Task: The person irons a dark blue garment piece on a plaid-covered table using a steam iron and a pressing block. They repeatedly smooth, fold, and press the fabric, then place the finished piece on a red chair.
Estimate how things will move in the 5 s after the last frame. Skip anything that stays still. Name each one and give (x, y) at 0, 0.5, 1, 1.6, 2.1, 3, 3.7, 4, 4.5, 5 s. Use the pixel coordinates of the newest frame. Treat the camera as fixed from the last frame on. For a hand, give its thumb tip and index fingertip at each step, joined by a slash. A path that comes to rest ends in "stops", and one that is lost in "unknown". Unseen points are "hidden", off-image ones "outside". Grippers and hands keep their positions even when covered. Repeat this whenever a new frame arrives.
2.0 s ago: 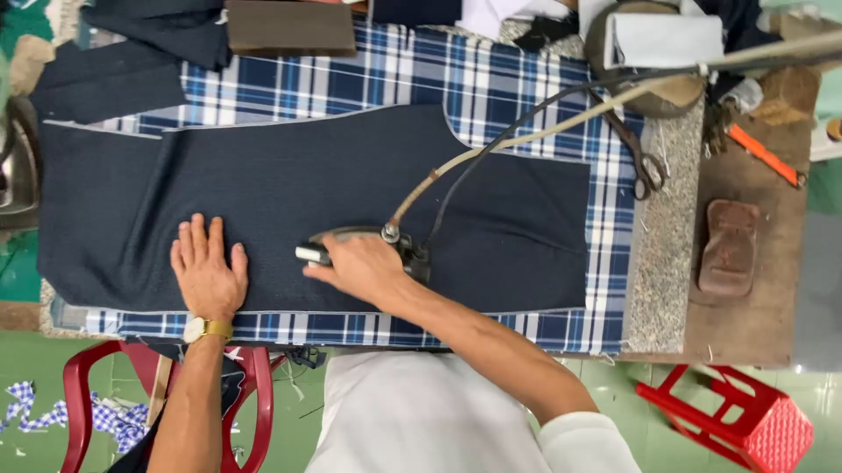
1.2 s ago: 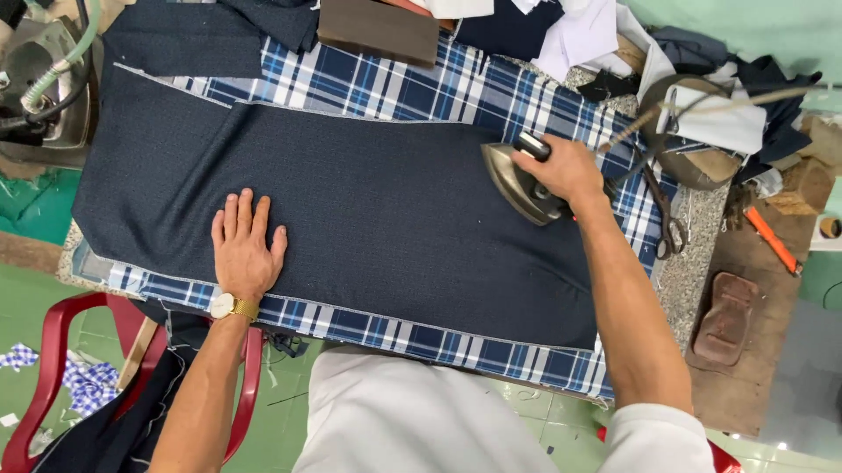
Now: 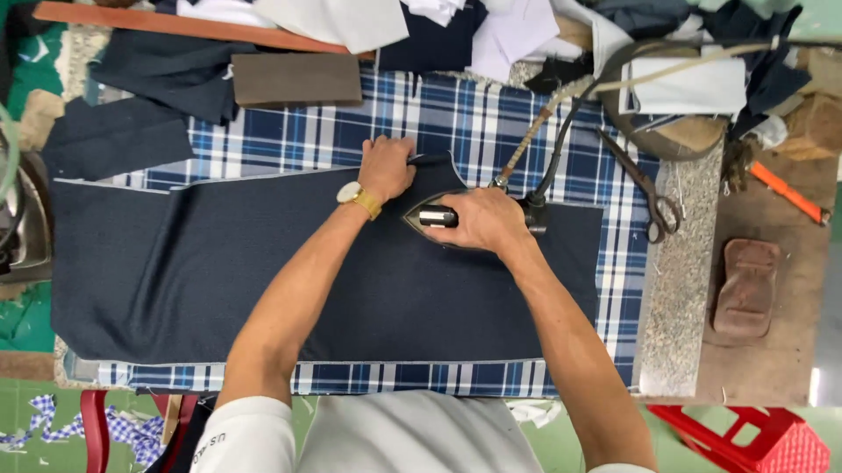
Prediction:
steam iron: (467, 219) (468, 199) (453, 161) (434, 230) (614, 240) (358, 243) (528, 336) (588, 341) (436, 332) (417, 354)
left hand: (409, 170)/(409, 159) (343, 228)/(336, 212) (285, 302)/(269, 282) (289, 307)/(271, 282) (289, 303)/(271, 281) (236, 310)/(222, 295) stops
right hand: (424, 235)/(443, 217) (426, 189)/(448, 176) (407, 126)/(438, 137) (385, 234)/(405, 229) (592, 218)/(612, 229) (291, 263)/(321, 251) (491, 351)/(507, 340) (565, 345)/(582, 341) (380, 365)/(406, 345) (365, 401)/(387, 386)

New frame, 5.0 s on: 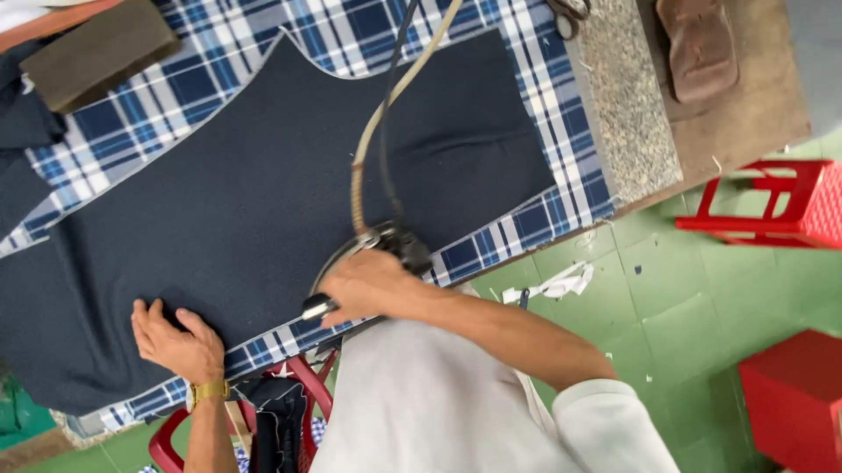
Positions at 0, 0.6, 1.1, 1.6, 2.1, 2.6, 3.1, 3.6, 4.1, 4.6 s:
steam iron: (368, 267) (578, 179) (707, 139) (716, 49) stops
dark blue trouser panel: (263, 210) (263, 210) (263, 210) (263, 210) (263, 210) (263, 210) (273, 197) (283, 261) (300, 235) (275, 238)
left hand: (180, 311)/(159, 302) (328, 267)/(314, 257) (369, 260)/(347, 250) (365, 293)/(345, 290) (457, 209)/(442, 196) (468, 203)/(452, 183) (298, 286)/(296, 250) (32, 288)/outside (284, 169)/(258, 136) (368, 145)/(336, 114)
right hand: (323, 327)/(344, 306) (549, 168)/(580, 181) (691, 105)/(714, 130) outside/(739, 35) (544, 195)/(535, 185) (540, 190)/(538, 186) (558, 149)/(558, 149) (523, 148)/(524, 142) (464, 134)/(465, 113) (424, 172)/(427, 117)

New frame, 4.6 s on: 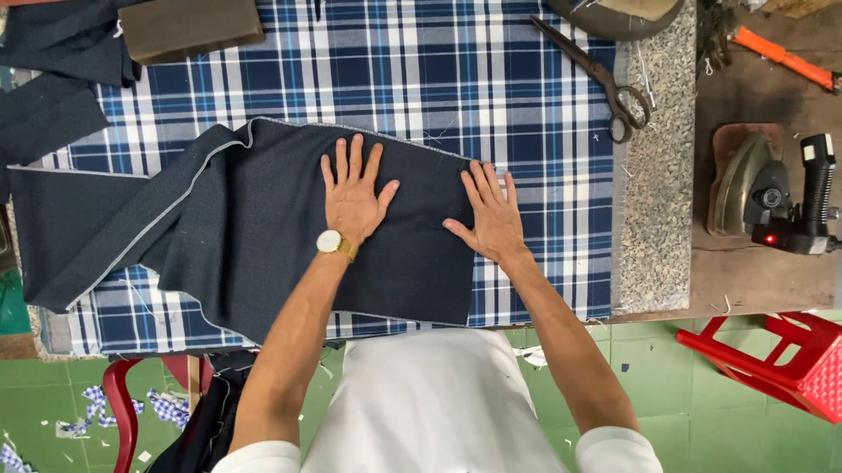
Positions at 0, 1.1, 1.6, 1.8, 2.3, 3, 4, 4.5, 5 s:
steam iron: (770, 194) (770, 194) (772, 207) (773, 212) (775, 224) (564, 243) (571, 253) (567, 241) (523, 236)
left hand: (398, 181)/(378, 144) (440, 256)/(431, 210) (439, 258)/(432, 213) (438, 259)/(431, 215) (437, 255)/(429, 215) (438, 251)/(428, 210) (458, 237)/(453, 196) (468, 244)/(467, 188) (470, 248)/(468, 188)
right hand: (441, 222)/(461, 172) (664, 187)/(701, 170) unknown

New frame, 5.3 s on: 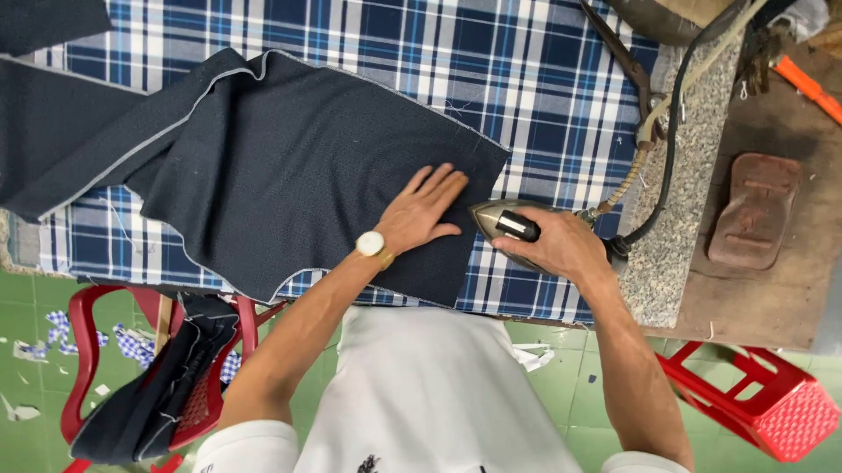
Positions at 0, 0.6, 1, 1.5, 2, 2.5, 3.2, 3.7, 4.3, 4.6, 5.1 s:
steam iron: (533, 236) (505, 223) (528, 238) (520, 228) (482, 207) (524, 225) (499, 218) (510, 225) (499, 222) (474, 212) (433, 199)
left hand: (464, 237)/(465, 178) (431, 231)/(430, 168) (444, 227)/(451, 174) (450, 237)/(461, 169) (377, 195)/(367, 138) (420, 216)/(423, 163) (429, 221)/(428, 157) (361, 203)/(356, 180) (409, 228)/(422, 172) (381, 192)/(372, 129) outside
right hand: (495, 244)/(510, 219) (466, 232)/(478, 212) (490, 240)/(507, 221) (475, 238)/(492, 220) (435, 209)/(450, 202) (477, 229)/(500, 230) (448, 224)/(470, 218) (463, 230)/(490, 229) (456, 227)/(478, 218) (430, 223)/(450, 213) (376, 220)/(410, 217)

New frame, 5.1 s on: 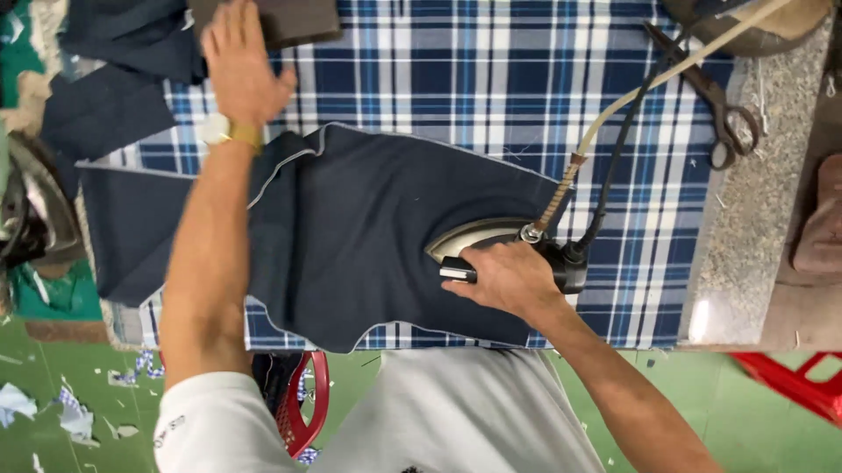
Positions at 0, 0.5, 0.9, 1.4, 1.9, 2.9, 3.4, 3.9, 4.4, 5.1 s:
steam iron: (500, 256) (503, 254) (506, 261) (525, 273) (664, 319) (740, 288) (729, 282) (547, 205) (435, 149) (733, 294)
brown pressing block: (283, 20) (284, 31) (170, 195) (339, 248) (505, 257) stops
left hand: (292, 70)/(249, 3) (267, 56)/outside (213, 240)/(155, 182) (348, 290)/(337, 232) (498, 283)/(520, 238) (501, 283)/(522, 235) (504, 283)/(522, 235) (501, 276)/(514, 237) (499, 277)/(512, 238) (501, 282)/(520, 240)
right hand: (446, 285)/(477, 274) (443, 288)/(474, 268) (445, 290)/(474, 262) (461, 285)/(483, 276) (614, 288)/(632, 298) (717, 226)/(731, 251) (702, 238)/(715, 228) (486, 219)/(507, 199) (377, 157)/(405, 139) (671, 235)/(708, 270)

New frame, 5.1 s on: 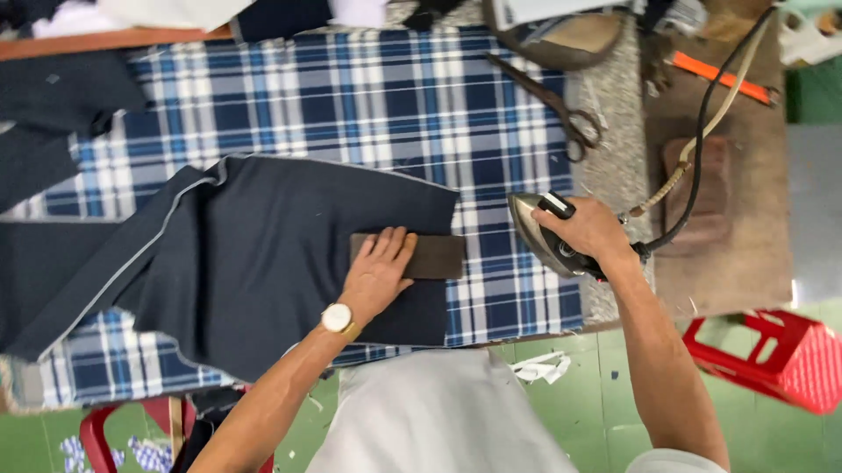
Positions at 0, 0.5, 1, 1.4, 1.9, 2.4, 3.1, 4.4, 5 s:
steam iron: (563, 236) (703, 258) (724, 197) (714, 198) stops
dark blue trouser panel: (243, 260) (243, 260) (243, 260) (243, 260) (243, 260) (243, 260) (249, 284) (256, 235) (257, 246)
brown pressing block: (408, 256) (431, 254) (420, 253) (417, 254) (390, 260) (234, 120) (220, 131) stops
left hand: (407, 281)/(414, 237) (412, 280)/(416, 238) (412, 283)/(415, 238) (411, 282)/(415, 239) (406, 283)/(413, 243) (268, 155)/(262, 110) (238, 204)/(241, 190) (234, 346)/(232, 331) (327, 286)/(319, 261)
right hand: (529, 208)/(567, 234) (679, 216)/(699, 249) (736, 143)/(741, 175) (765, 177)/(756, 214) (573, 255)/(571, 245) (532, 278)/(528, 270) (439, 214)/(441, 201) (453, 272)/(444, 265) (395, 285)/(395, 259)

